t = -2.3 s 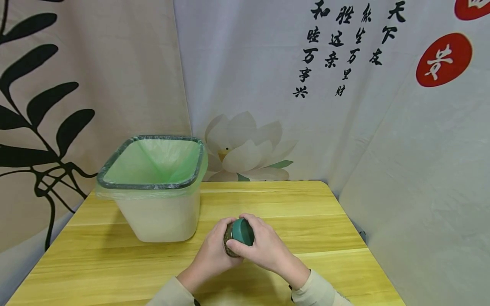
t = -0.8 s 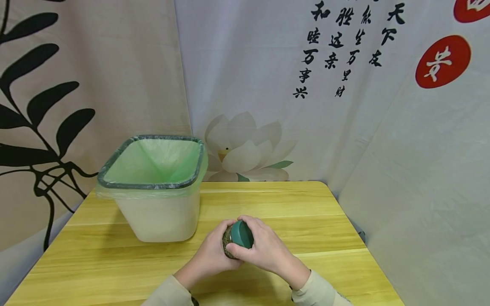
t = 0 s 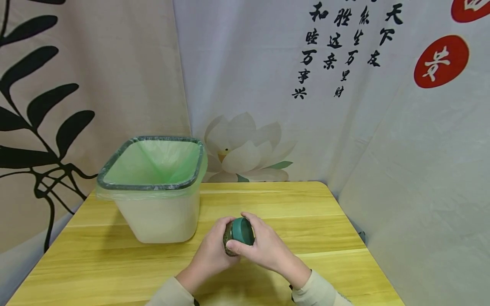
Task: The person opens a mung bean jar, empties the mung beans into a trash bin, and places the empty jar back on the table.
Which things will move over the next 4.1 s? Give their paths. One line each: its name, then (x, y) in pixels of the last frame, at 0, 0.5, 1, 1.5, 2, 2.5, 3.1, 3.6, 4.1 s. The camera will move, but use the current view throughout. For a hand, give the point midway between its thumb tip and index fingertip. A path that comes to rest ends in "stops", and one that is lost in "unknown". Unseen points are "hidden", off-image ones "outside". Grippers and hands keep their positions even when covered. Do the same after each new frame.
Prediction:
left hand: (233, 237) (234, 238) (235, 239) (235, 240) (236, 240) (237, 241) (237, 242) (239, 243) (239, 247)
right hand: (231, 226) (230, 230) (229, 232) (230, 233) (229, 235) (229, 237) stops

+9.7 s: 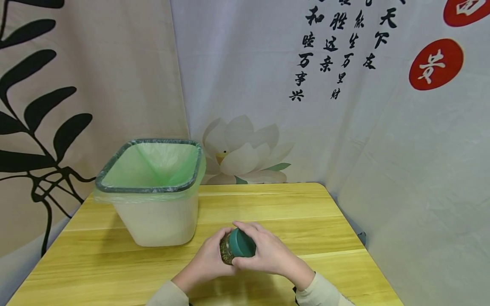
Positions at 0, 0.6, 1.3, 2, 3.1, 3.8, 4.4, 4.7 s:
teal jar lid: (242, 243) (243, 238) (244, 236) (247, 231) (257, 224) (270, 216) (284, 211) (291, 209)
right hand: (228, 240) (231, 235) (231, 232) (235, 228) (244, 219) (259, 211) (273, 206) (282, 204)

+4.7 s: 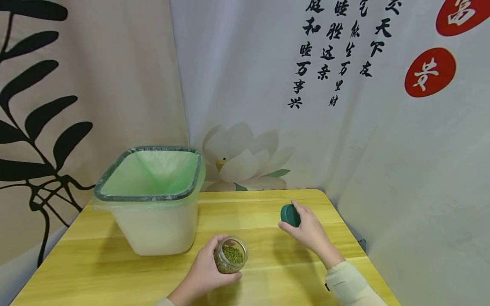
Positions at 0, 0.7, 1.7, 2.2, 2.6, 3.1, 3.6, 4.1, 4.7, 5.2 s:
clear jar of mung beans: (230, 256) (230, 255) (229, 256) (229, 256) (229, 257) (228, 257) (227, 257) (224, 258) (211, 260) (199, 262)
teal jar lid: (291, 216) (300, 216) (303, 228) (302, 231) (303, 234) stops
left hand: (232, 255) (232, 255) (232, 255) (231, 255) (231, 256) (230, 257) (229, 257) (226, 257) (214, 259) (203, 260)
right hand: (282, 210) (292, 211) (295, 225) (294, 228) (295, 230) (295, 231) (296, 230) (295, 221) (292, 223) (290, 224)

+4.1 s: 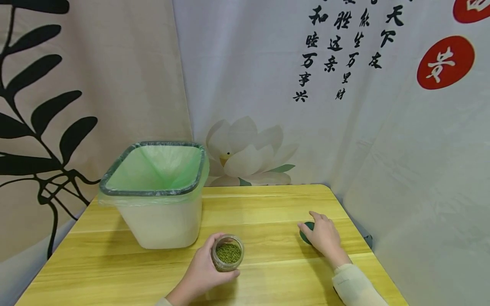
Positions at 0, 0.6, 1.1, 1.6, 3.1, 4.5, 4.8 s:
clear jar of mung beans: (227, 253) (215, 255) (203, 257) (190, 256) (137, 249) (75, 184) (78, 167)
left hand: (229, 252) (218, 254) (206, 255) (193, 253) (141, 243) (83, 181) (85, 166)
right hand: (300, 217) (297, 219) (294, 220) (293, 220) (287, 227) (282, 229) (283, 229)

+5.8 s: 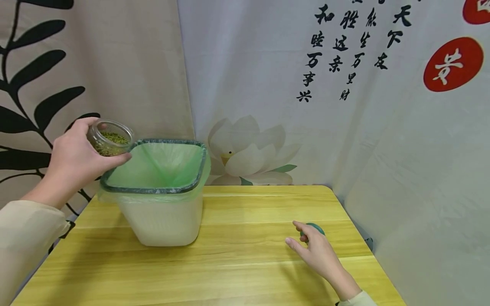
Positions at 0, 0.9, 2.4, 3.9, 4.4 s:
clear jar of mung beans: (109, 140) (125, 143) (136, 148) stops
left hand: (111, 139) (122, 147) (132, 148) stops

